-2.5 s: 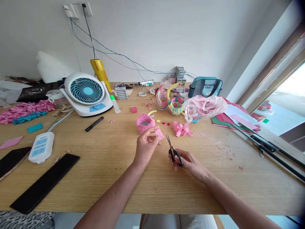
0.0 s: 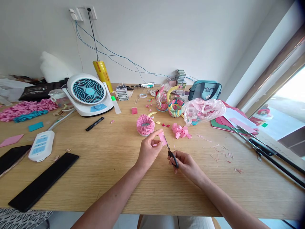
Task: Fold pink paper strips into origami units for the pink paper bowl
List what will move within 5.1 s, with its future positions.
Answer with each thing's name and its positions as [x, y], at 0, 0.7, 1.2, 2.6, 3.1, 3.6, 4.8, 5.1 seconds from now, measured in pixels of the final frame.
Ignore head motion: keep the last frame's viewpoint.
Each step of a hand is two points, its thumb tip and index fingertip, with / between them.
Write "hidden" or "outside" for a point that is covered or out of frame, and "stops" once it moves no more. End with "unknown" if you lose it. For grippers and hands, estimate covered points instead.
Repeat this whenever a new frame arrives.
black-handled scissors: [171, 153] [171, 153] [171, 153] [172, 152] [173, 152] [174, 151] [223, 151] [223, 151]
small pink paper piece: [163, 138] [163, 139] [165, 140] [166, 142] [167, 142] [167, 142] [167, 144] [170, 145]
left hand: [164, 144]/[162, 130] [164, 144]/[164, 130] [166, 145]/[165, 131] [167, 146]/[167, 141] [168, 147]/[168, 142] [169, 147]/[169, 141] [167, 142]/[165, 141] [171, 145]/[172, 140]
right hand: [169, 157]/[170, 163] [169, 156]/[171, 162] [170, 155]/[170, 162] [171, 155]/[171, 161] [171, 156]/[171, 161] [172, 153]/[172, 160] [170, 149]/[171, 147] [172, 150]/[174, 151]

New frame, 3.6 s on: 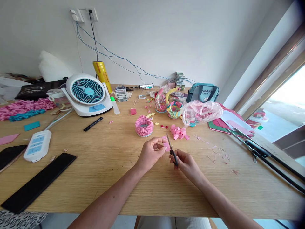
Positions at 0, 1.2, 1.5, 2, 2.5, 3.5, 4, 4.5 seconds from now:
black-handled scissors: [172, 151] [220, 152] stops
left hand: [167, 148]/[167, 142] [166, 143]/[164, 142] [169, 146]/[170, 141] [168, 145]/[170, 146] [168, 145]/[168, 145] [169, 148]/[169, 147] [170, 147]/[171, 149] [169, 146]/[168, 145]
right hand: [170, 154]/[171, 161] [169, 150]/[170, 148] [170, 151]/[172, 152] [169, 151]/[171, 149] [171, 151]/[170, 149] [171, 150]/[169, 148] [171, 149]/[170, 149] [171, 147]/[172, 149]

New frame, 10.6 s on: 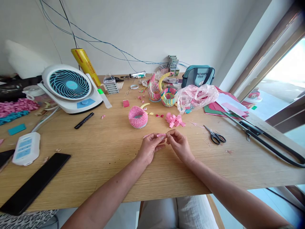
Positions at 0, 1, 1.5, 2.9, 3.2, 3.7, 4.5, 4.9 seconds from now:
left hand: [166, 137]/[164, 135] [162, 139]/[167, 138] [164, 137]/[163, 137] [165, 134]/[163, 137] [164, 134]/[163, 136] [164, 138]/[165, 140] stops

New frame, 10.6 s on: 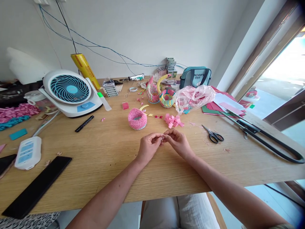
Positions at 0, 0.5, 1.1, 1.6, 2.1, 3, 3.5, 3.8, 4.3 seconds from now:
small pink paper piece: [163, 137] [164, 137] [163, 137] [164, 137] [165, 137] [163, 137] [161, 137] [153, 131] [149, 136]
left hand: [163, 138]/[165, 137] [164, 139]/[164, 140] [164, 138]/[163, 139] [164, 136]/[162, 137] [164, 137]/[162, 137] [164, 136]/[162, 138] [163, 137]/[161, 139] [156, 131]/[156, 132] [152, 137]/[149, 136]
right hand: [165, 136]/[165, 136] [165, 135]/[166, 139] [164, 137]/[164, 138] [166, 137]/[166, 139] [166, 138]/[165, 140] [165, 137]/[167, 141] [163, 139]/[163, 138] [168, 133]/[169, 135] [170, 130]/[172, 131]

